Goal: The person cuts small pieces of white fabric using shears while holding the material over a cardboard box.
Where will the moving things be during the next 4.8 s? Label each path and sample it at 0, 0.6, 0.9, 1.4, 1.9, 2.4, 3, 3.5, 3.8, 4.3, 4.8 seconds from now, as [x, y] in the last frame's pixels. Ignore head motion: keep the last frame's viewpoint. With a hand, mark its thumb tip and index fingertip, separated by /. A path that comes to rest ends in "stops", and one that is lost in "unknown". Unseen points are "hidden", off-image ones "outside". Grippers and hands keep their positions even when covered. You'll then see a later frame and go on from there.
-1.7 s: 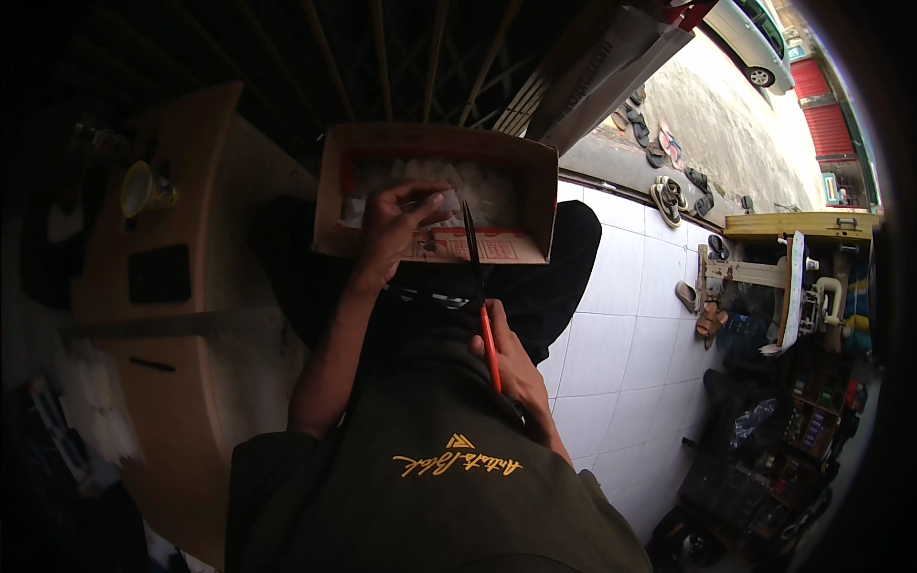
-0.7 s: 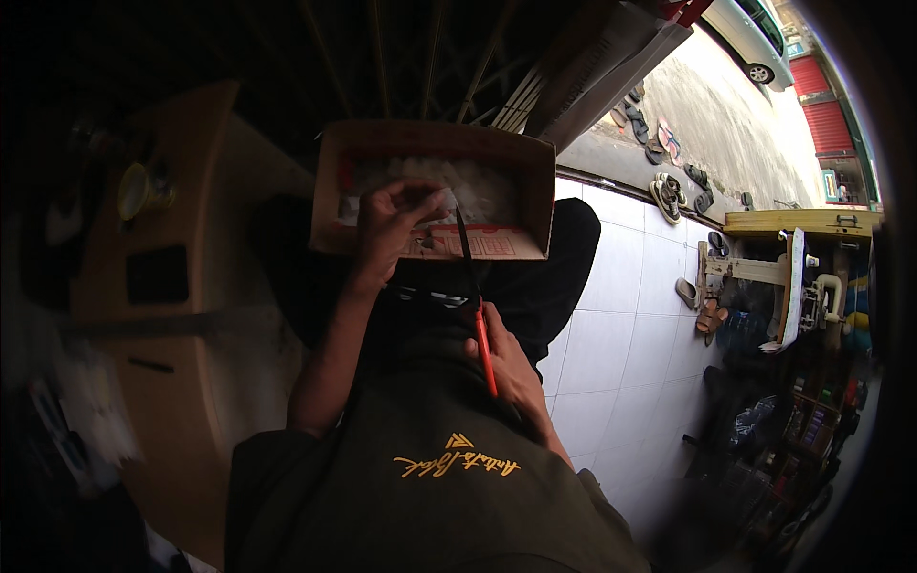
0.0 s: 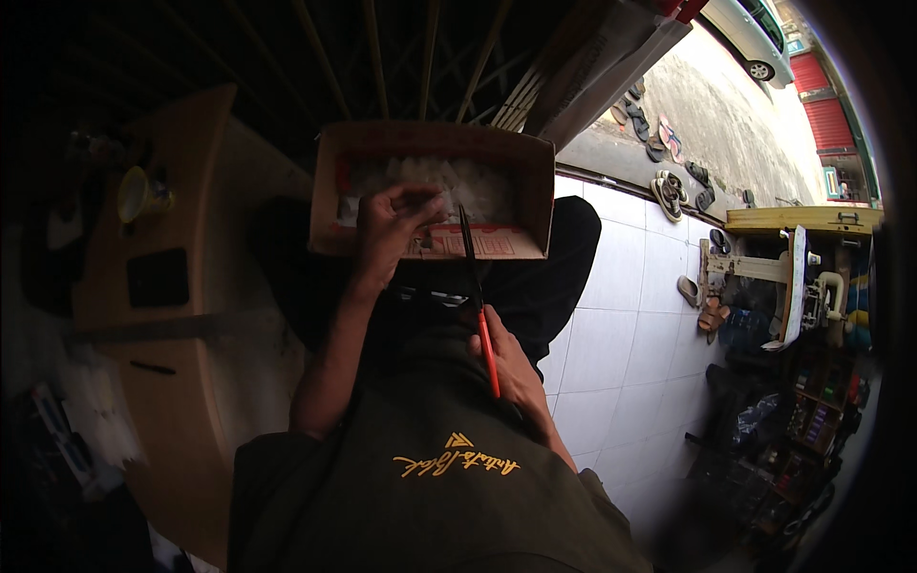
red-handled shears: [477, 297] [467, 265] [477, 296] [467, 282] [463, 269] [502, 294] [503, 290] [473, 284] [469, 273] [472, 293] [470, 272]
white fabric strip: hidden hidden hidden hidden hidden hidden [386, 174] [433, 189] [440, 207] stops
left hand: [438, 203]/[437, 192] [437, 206]/[437, 197] [441, 202]/[439, 193] [440, 197]/[440, 188] [441, 208]/[441, 201] [379, 173]/[373, 165] [389, 175]/[381, 168] [432, 187]/[427, 180] [449, 203]/[446, 197] [444, 200]/[441, 193] [441, 203]/[437, 195]
right hand: [461, 335]/[474, 315] [453, 293]/[471, 298] [464, 332]/[474, 324] [445, 319]/[468, 298] [449, 297]/[461, 299] [495, 322]/[479, 321] [493, 316]/[485, 316] [453, 321]/[468, 303] [450, 303]/[466, 294] [454, 327]/[468, 310] [455, 302]/[466, 305]

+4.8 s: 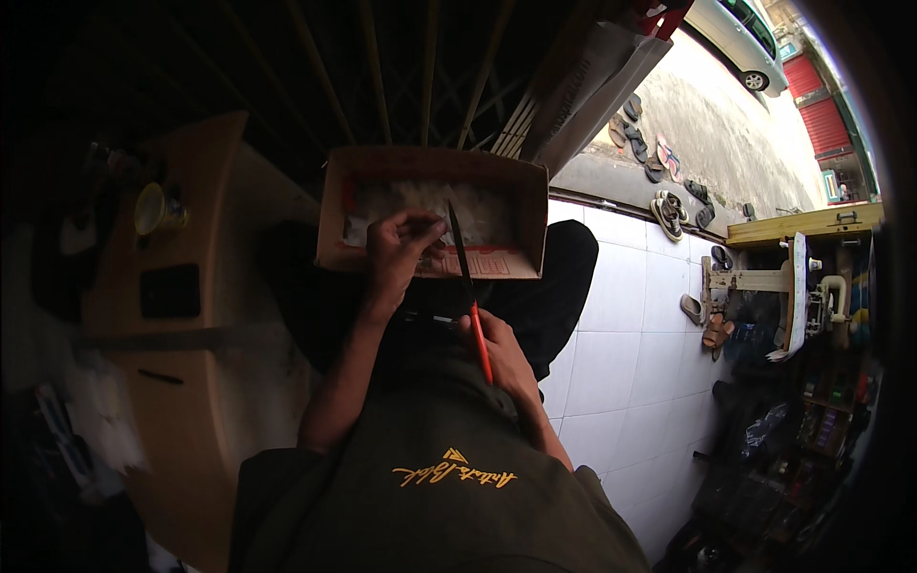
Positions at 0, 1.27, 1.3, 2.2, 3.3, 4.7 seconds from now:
red-handled shears: [470, 292] [480, 309] [480, 309] [475, 300] [482, 306] [469, 309]
white fabric strip: [441, 232] [420, 241] [420, 241] hidden hidden hidden
left hand: [442, 226]/[439, 219] [433, 242]/[432, 234] [435, 244]/[434, 236] [438, 219]/[448, 200] [388, 221]/[380, 204] [346, 218]/[342, 217]
right hand: [455, 319]/[467, 324] [474, 334]/[466, 339] [474, 332]/[466, 338] [469, 325]/[463, 336] [472, 325]/[466, 333] [462, 333]/[462, 340]

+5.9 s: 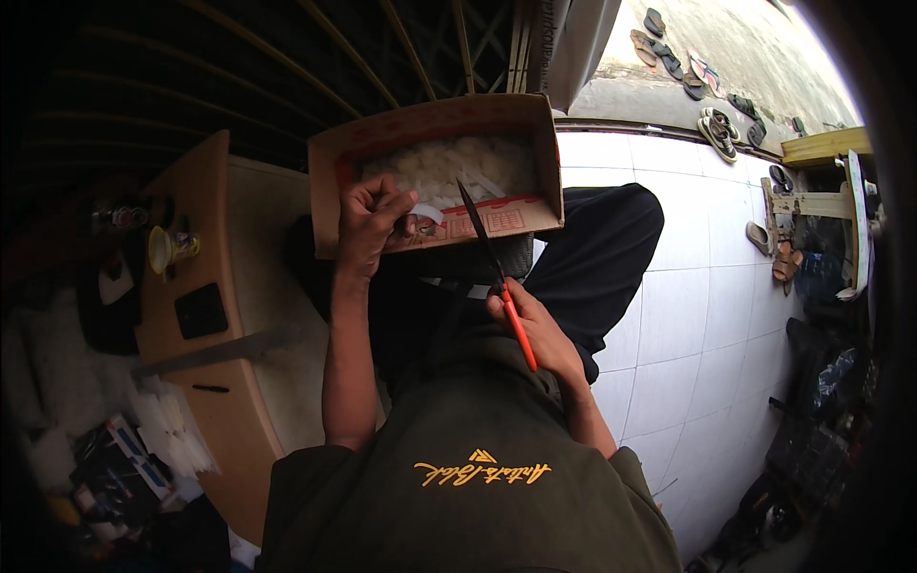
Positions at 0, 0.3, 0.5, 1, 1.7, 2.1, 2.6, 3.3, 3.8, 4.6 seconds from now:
white fabric strip: [424, 212] [436, 192] [435, 182] [444, 201] [452, 197] [445, 213] [456, 199] [451, 199] [463, 207] [458, 216]
left hand: [415, 190]/[388, 210] [430, 188]/[430, 183] [430, 183]/[433, 181] [453, 198]/[454, 192] [453, 198]/[451, 189] [462, 206]/[462, 198] [447, 198]/[452, 189] [448, 195]/[448, 184] [457, 205]/[457, 194] [458, 204]/[454, 195]
right hand: [487, 299]/[495, 303] [485, 297]/[496, 306] [484, 301]/[493, 299] [476, 304]/[492, 297] [477, 316]/[494, 300] [472, 292]/[495, 302] [479, 321]/[498, 301] [473, 296]/[496, 303] stops

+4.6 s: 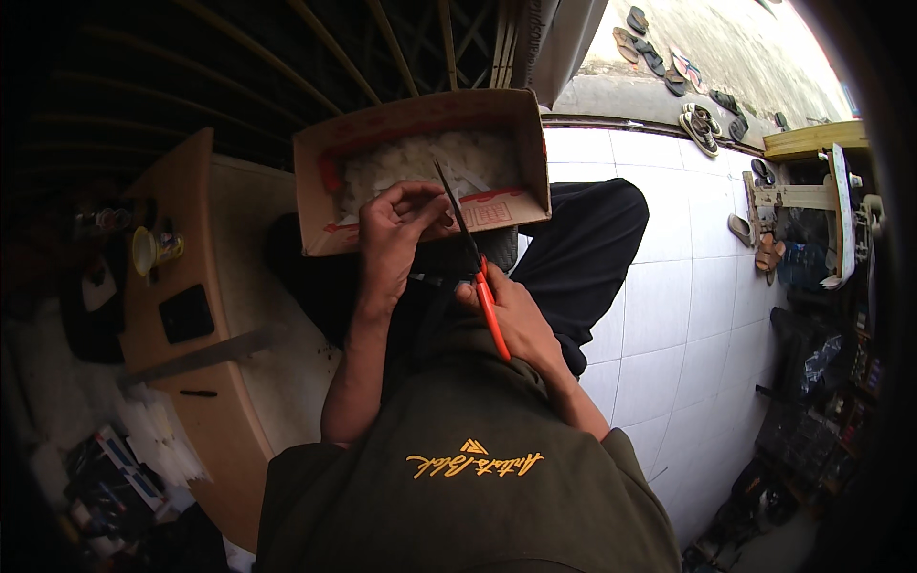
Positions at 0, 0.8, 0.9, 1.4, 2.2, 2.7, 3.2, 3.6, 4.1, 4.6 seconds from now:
red-handled shears: [477, 264] [520, 273] [526, 267] [545, 271] [553, 264] stops
left hand: [444, 199]/[440, 190] [404, 176]/[407, 146] [408, 185]/[415, 149] [388, 181]/[385, 170] [417, 205]/[425, 187] [400, 168]/[402, 158] [399, 166]/[393, 156] [392, 175]/[392, 148] [391, 179]/[387, 143] [393, 203]/[390, 185]
right hand: [456, 288]/[480, 287] [510, 299]/[510, 312] [512, 292]/[515, 298] [542, 298]/[536, 293] [576, 302]/[535, 278] [565, 289]/[532, 275] [555, 289]/[529, 278] [551, 288]/[530, 279] stops

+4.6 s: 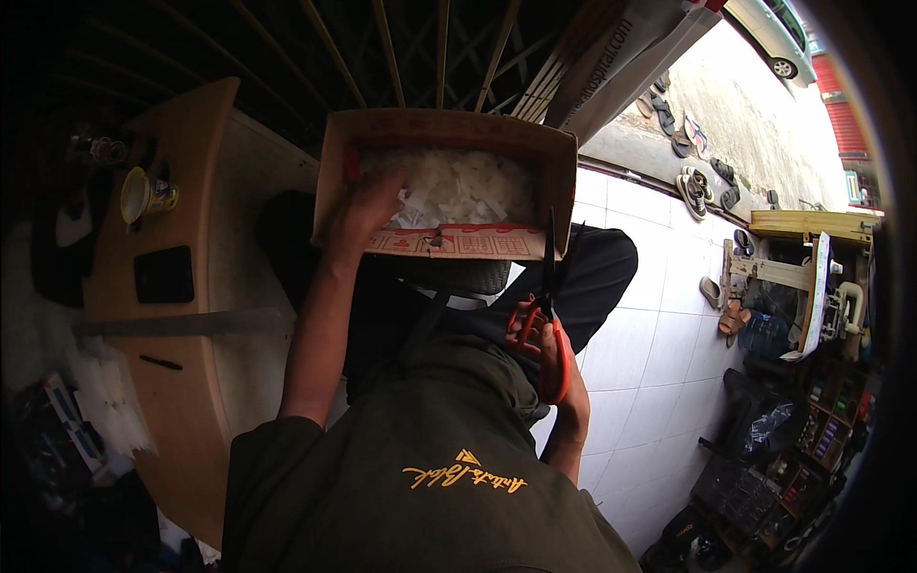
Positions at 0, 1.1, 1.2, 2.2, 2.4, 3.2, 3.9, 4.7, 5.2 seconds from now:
handful of white fabric scraps: hidden hidden hidden [495, 186] [494, 194] [432, 169] [473, 183] [445, 182] [440, 183]
left hand: [402, 205]/[403, 186] [425, 176]/[424, 157] [454, 181]/[459, 158] [493, 190]/[524, 179] [491, 202]/[513, 190] [432, 194]/[428, 167] [470, 180]/[461, 164] [445, 178]/[453, 171] [417, 203]/[428, 154]

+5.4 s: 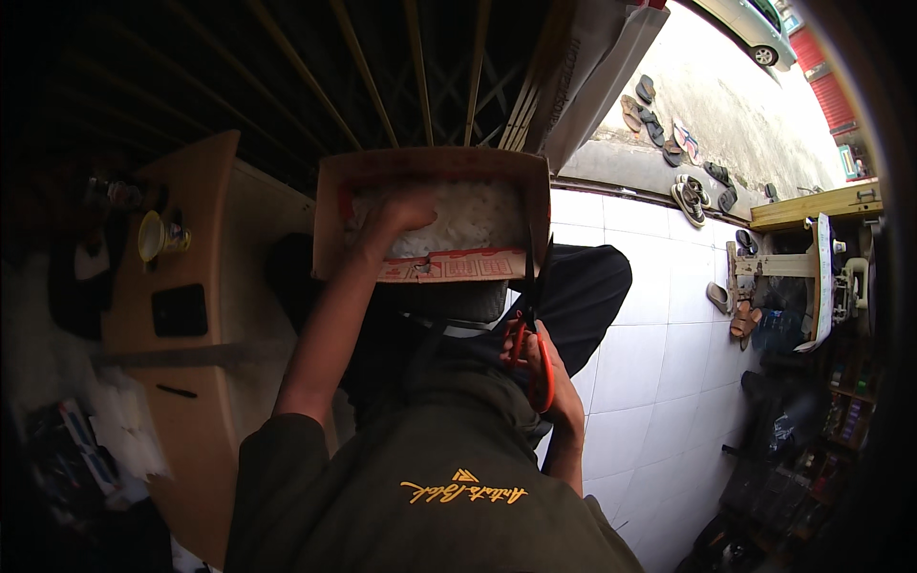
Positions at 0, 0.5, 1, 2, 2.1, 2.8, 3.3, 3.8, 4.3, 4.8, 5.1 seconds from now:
red-handled shears: [529, 312] [525, 313] [525, 312] [481, 298] [481, 298] [494, 308] [487, 305] [479, 290] [482, 321] [472, 294] [472, 293]
white fabric strip: hidden hidden [417, 199] [438, 223] [437, 224] [439, 225] [446, 224] [429, 226] [444, 232] [431, 238] [420, 239]
left hand: [428, 226]/[427, 205] [433, 236]/[430, 207] [414, 207]/[410, 195] [454, 238]/[455, 235] [454, 240]/[456, 237] [442, 228]/[448, 229] [448, 229]/[446, 219] [446, 226]/[443, 213] [447, 235]/[446, 224] [440, 236]/[439, 229] [435, 232]/[436, 229]
right hand: [527, 333]/[511, 329] [525, 334]/[511, 329] [526, 335]/[510, 329] [462, 330]/[495, 312] [463, 327]/[496, 311] [475, 341]/[499, 340] [457, 339]/[494, 324] [458, 307]/[489, 317] [453, 356]/[486, 338] [454, 316]/[485, 320] [457, 313]/[487, 323]

